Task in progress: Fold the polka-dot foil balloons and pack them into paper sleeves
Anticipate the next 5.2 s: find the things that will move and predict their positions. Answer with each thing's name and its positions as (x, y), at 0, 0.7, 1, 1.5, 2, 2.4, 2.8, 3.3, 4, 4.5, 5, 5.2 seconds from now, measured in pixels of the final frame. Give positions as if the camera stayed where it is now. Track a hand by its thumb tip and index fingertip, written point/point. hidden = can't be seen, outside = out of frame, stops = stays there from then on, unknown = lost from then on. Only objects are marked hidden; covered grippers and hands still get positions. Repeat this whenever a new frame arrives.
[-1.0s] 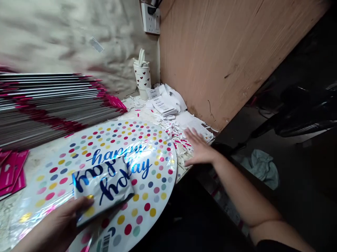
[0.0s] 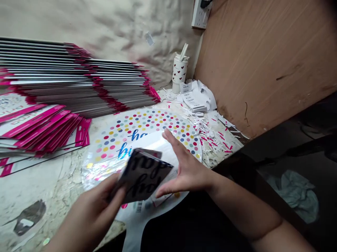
folded foil balloon: hidden (179, 130) (173, 143) (177, 161) (167, 165) hidden hidden hidden hidden hidden hidden hidden
white and pink paper sleeve: (167, 165) (162, 173) (143, 197) (144, 202) (146, 201) (149, 181) (145, 159) (161, 177) (164, 186) (155, 172) (130, 190) (144, 186)
right hand: (160, 192)/(163, 134) (183, 134)/(181, 129) (177, 145)/(176, 141) (179, 165)/(177, 161) (166, 164)/(166, 164) (168, 166)/(168, 141) (165, 164)/(163, 150) (167, 134)/(167, 146) (155, 171)/(152, 172) (203, 171)/(206, 176) (159, 183)/(144, 177) (166, 186)/(155, 185)

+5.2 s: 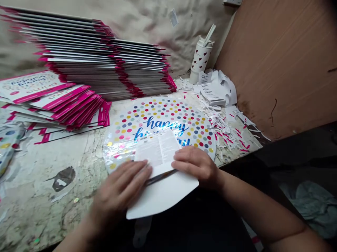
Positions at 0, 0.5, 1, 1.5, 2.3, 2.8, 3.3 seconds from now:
white and pink paper sleeve: (160, 168) (159, 158) (153, 150) (164, 165) (155, 151) (157, 148) outside
left hand: (137, 184)/(152, 173) (158, 199)/(162, 193) (154, 181)/(161, 170) (152, 211)/(161, 209) (148, 170)/(152, 173) (145, 175)/(142, 154) outside
right hand: (182, 172)/(172, 169) (179, 190)/(173, 186) (171, 164)/(168, 159) (187, 194)/(173, 187) (158, 183)/(149, 168) (208, 166)/(207, 152) (150, 162)/(146, 135)

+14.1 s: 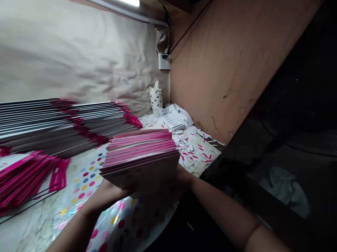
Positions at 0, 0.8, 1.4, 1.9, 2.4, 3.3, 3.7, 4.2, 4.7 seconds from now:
stack of white and pink paper sleeves: (141, 162) (207, 135) (204, 136) stops
flat polka-dot foil balloon: (113, 196) (113, 196) (113, 196) (113, 196) (113, 196) (113, 196) (113, 196) (132, 182) (129, 181)
left hand: (141, 182)/(137, 160) (200, 129)/(201, 130) (188, 123)/(186, 123) outside/(145, 245) outside/(149, 234) (153, 251)/(153, 225) (148, 249)/(153, 230) (143, 240)/(146, 246) (140, 226)/(142, 234)
right hand: (164, 189)/(160, 163) (257, 145)/(252, 143) (225, 154)/(223, 152) (152, 184)/(147, 169) (179, 149)/(176, 145) (204, 204)/(202, 202) (196, 213)/(195, 211) (164, 220)/(162, 226) (150, 225)/(149, 225)

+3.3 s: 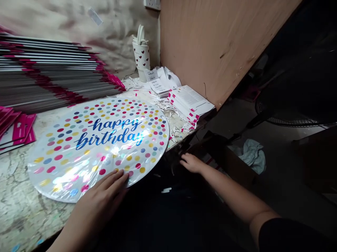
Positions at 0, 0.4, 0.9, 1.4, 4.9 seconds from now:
flat polka-dot foil balloon: (105, 139) (105, 139) (100, 138) (97, 137) hidden
left hand: (127, 191)/(130, 175) (122, 190)/(128, 177) (118, 184)/(121, 188) (115, 174)/(117, 180) unknown
right hand: (181, 163)/(180, 161) (172, 167)/(172, 166) (139, 171)/(138, 175) (125, 174)/(125, 174) unknown

